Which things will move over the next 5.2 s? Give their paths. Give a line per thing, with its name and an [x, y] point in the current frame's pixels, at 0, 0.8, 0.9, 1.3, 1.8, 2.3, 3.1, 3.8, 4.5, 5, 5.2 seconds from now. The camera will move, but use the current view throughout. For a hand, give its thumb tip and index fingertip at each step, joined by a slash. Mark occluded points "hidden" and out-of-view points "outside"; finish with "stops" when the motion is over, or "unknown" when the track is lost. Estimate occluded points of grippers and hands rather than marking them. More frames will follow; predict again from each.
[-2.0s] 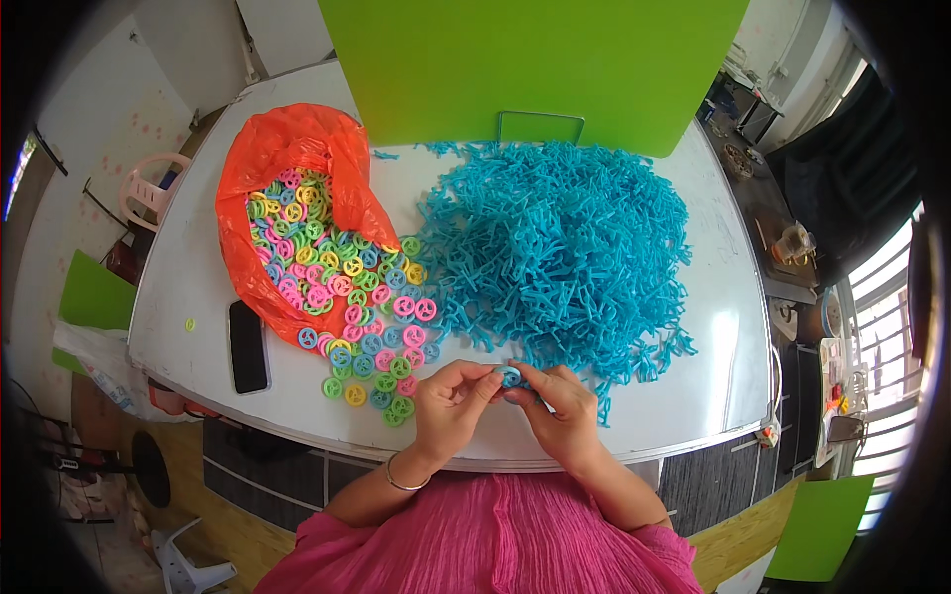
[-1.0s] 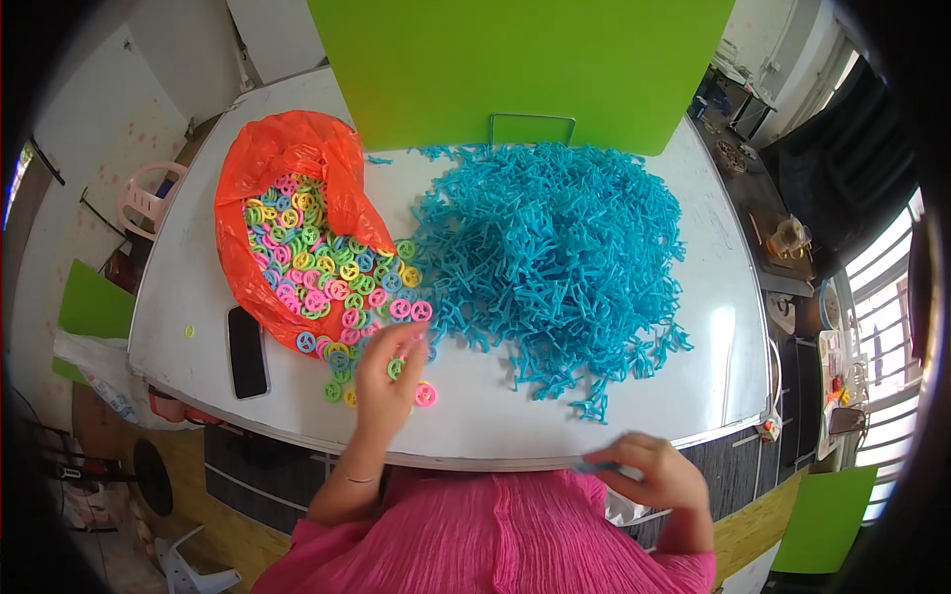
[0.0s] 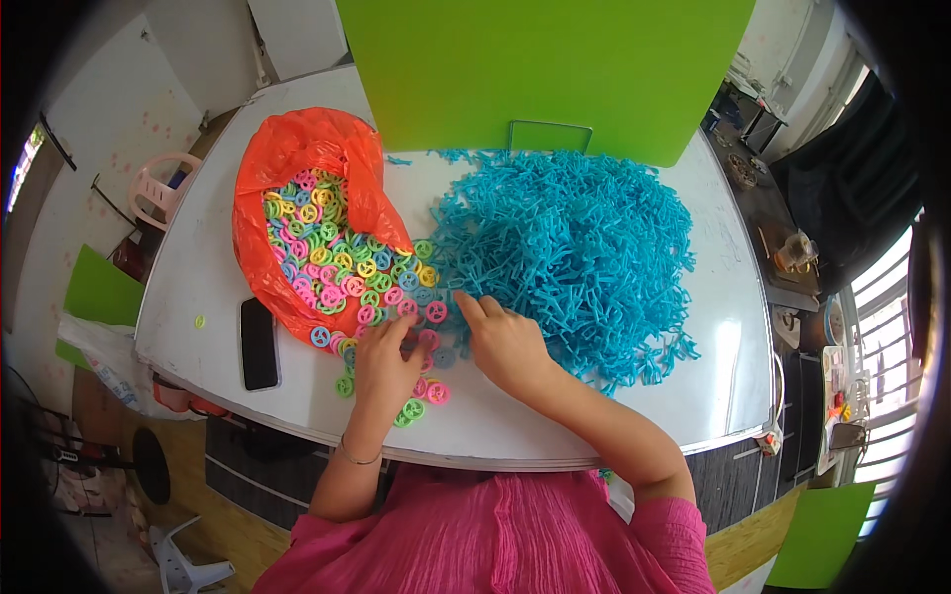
pink plastic wheel: hidden [469, 354] [487, 357] [493, 359] [502, 363] [502, 357] [502, 368] [507, 364] [522, 398] [535, 411] [539, 422]
teal plastic bicycle frame: hidden [515, 369] [515, 376] [505, 376] [508, 378] [507, 378] [512, 382] [511, 386] [533, 413] [545, 386] [536, 392]
pink plastic wheel: [435, 310] [435, 310] [435, 310] [435, 310] [435, 310] [435, 310] [435, 310] [435, 310] [435, 310] [449, 323] [505, 386]
left hand: [427, 342]/[420, 327] [459, 348]/[460, 346] [475, 353]/[479, 350] [481, 358]/[489, 344] [486, 366]/[488, 349] [489, 364]/[489, 352] [492, 369]/[489, 369] [492, 367]/[493, 366] [473, 353]/[474, 350] [448, 320]/[438, 329] [497, 364]/[503, 394]
right hand: [479, 331]/[467, 299] [516, 361]/[512, 338] [514, 373]/[511, 358] [503, 380]/[509, 363] [501, 379]/[504, 362] [501, 383]/[498, 375] [505, 386]/[507, 368] [504, 390]/[515, 345] [535, 420]/[527, 409] [539, 374]/[528, 369] [540, 375]/[534, 374]

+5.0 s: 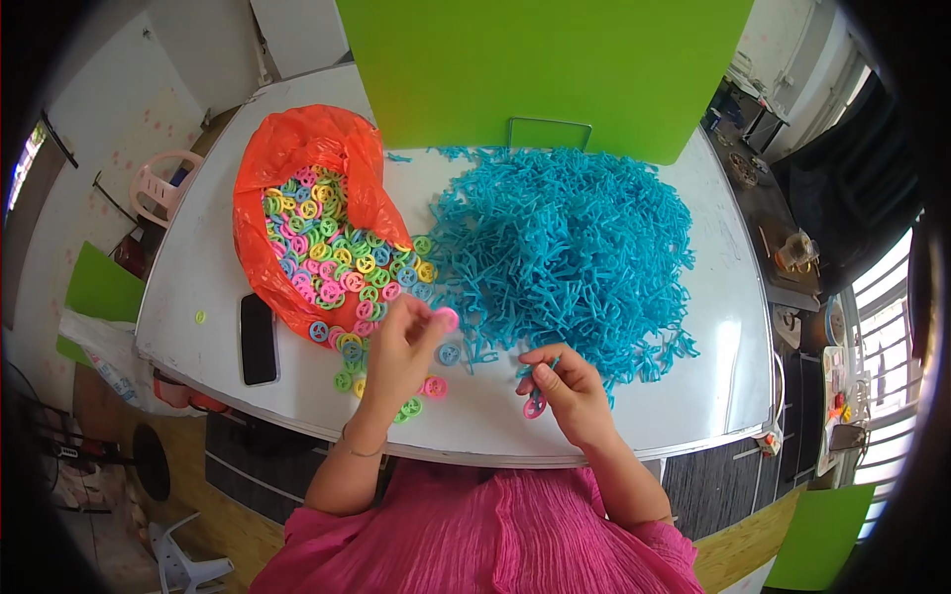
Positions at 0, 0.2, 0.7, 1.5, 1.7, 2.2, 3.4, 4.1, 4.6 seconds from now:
teal plastic bicycle frame: [542, 383] [533, 389] [511, 401] [520, 398] [519, 390] [534, 391] hidden hidden hidden
pink plastic wheel: [446, 319] [501, 383] [502, 385] [504, 391] [504, 393] [515, 381] hidden hidden hidden
pink plastic wheel: [419, 356] [419, 356] [419, 356] [419, 356] [419, 356] [419, 356] [432, 358] [500, 357] [505, 358]
teal plastic bicycle frame: hidden hidden hidden hidden hidden hidden [530, 376] [537, 364] [549, 374]
left hand: [444, 316]/[435, 325] [493, 361]/[500, 390] [490, 362]/[499, 391] [486, 375]/[502, 402] [486, 370]/[498, 401] [445, 351]/[474, 374] [440, 366]/[430, 354] [496, 360]/[497, 352] [496, 360]/[504, 357]
right hand: [536, 371]/[525, 366] [537, 372]/[531, 371] [511, 397]/[519, 394] [519, 384]/[526, 384] [519, 386]/[527, 385] [538, 358]/[525, 375] [542, 397]/[534, 382] [544, 376]/[551, 338] [536, 372]/[536, 361]

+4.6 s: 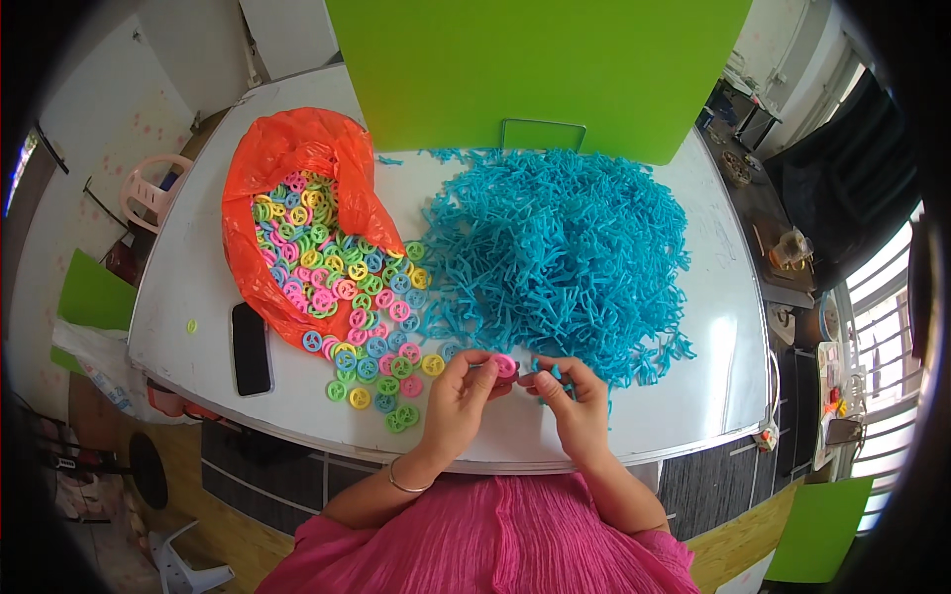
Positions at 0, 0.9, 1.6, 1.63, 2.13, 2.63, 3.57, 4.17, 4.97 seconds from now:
pink plastic wheel: [502, 365] [507, 384] [506, 382] [507, 382] [516, 381] [522, 407] [530, 416] [518, 412] [526, 418]
teal plastic bicycle frame: [547, 380] [522, 393] [526, 392] [527, 392] [531, 407] [546, 403] [517, 394] stops
pink plastic wheel: hidden hidden hidden hidden hidden hidden [478, 378] [494, 385] [507, 378]
left hand: [494, 367]/[501, 363] [494, 381]/[497, 380] [494, 379]/[499, 375] [496, 381]/[501, 376] [506, 383]/[516, 385] [467, 376]/[461, 372] [463, 365]/[465, 364] [486, 371]/[497, 365] [491, 374]/[510, 362]
right hand: [534, 378]/[533, 367] [509, 399]/[512, 373] [507, 402]/[511, 368] [509, 400]/[516, 362] [536, 426]/[535, 358] [547, 416]/[538, 399] [526, 370]/[514, 374] [524, 378]/[516, 372] [529, 368]/[521, 372]

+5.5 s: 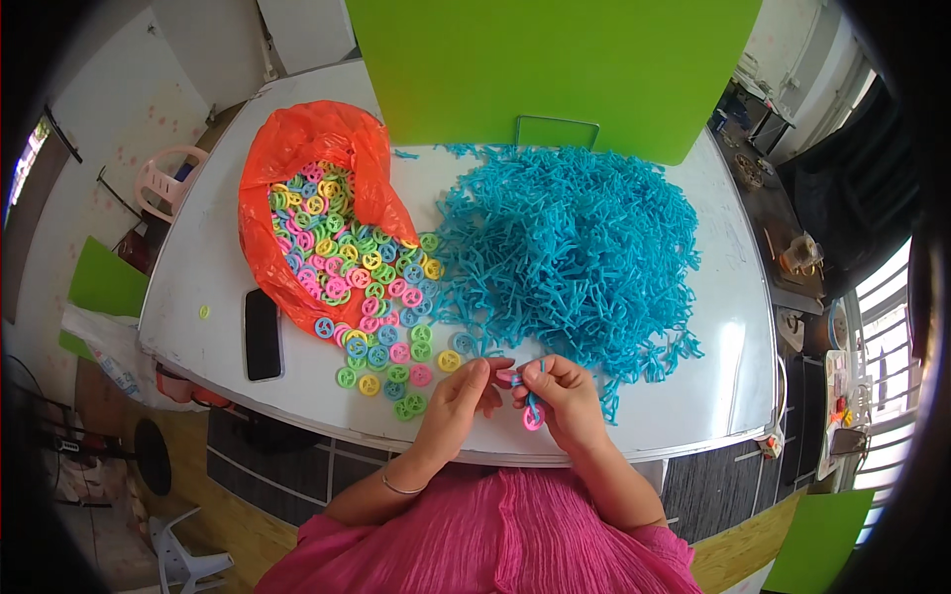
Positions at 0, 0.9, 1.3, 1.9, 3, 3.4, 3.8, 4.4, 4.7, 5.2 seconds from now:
pink plastic wheel: [508, 377] [503, 396] [504, 390] [514, 376] hidden hidden hidden hidden hidden hidden
yellow plastic wheel: [449, 361] [449, 361] [449, 361] [449, 361] [449, 361] [453, 358] [451, 355] [471, 365] [492, 371] [483, 375]
teal plastic bicycle frame: [489, 352] [489, 352] [489, 352] [489, 352] [489, 352] [493, 366] [497, 379] [512, 363] [507, 382] [507, 383]
left hand: [479, 363]/[507, 371] [490, 391]/[497, 419] [492, 389]/[504, 414] [467, 371]/[480, 390] [416, 371]/[407, 357] [439, 371]/[437, 349] [450, 366]/[438, 360] [466, 366]/[469, 362] [481, 372]/[490, 379] [472, 372]/[480, 381]
right hand: [533, 367]/[528, 376] [516, 398]/[509, 387] [523, 383]/[518, 378] [534, 364]/[519, 374] [634, 504]/[632, 480] [475, 378]/[493, 370] [509, 396]/[518, 386] [519, 373]/[517, 353] [511, 378]/[504, 368] [504, 386]/[504, 380]

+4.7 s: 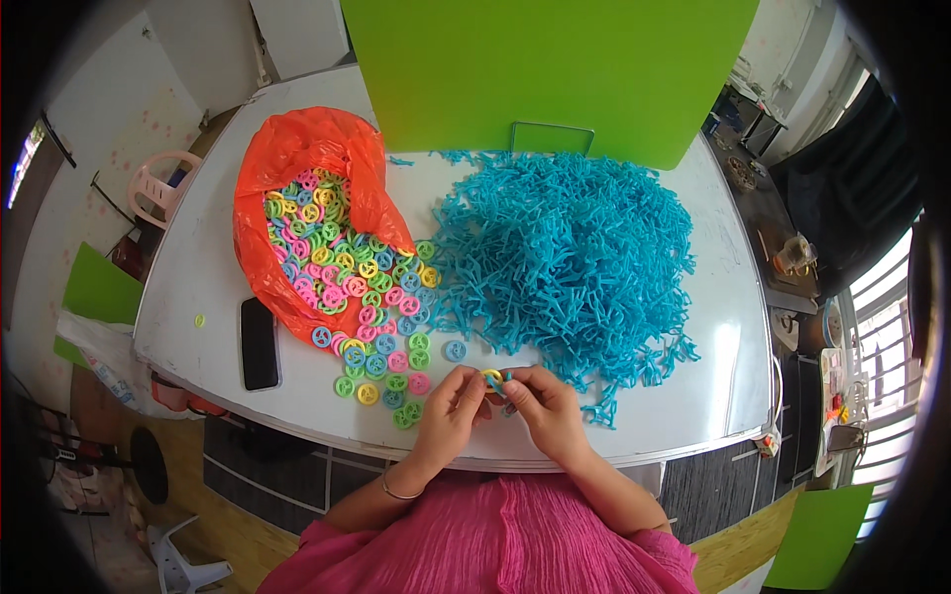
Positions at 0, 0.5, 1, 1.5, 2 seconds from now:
teal plastic bicycle frame: [505, 389] [505, 390] [499, 395] [498, 393] [496, 417]
right hand: [508, 385]/[501, 375] [502, 393]/[502, 387] [489, 406]/[490, 391] [492, 407]/[492, 382] [510, 437]/[498, 397]

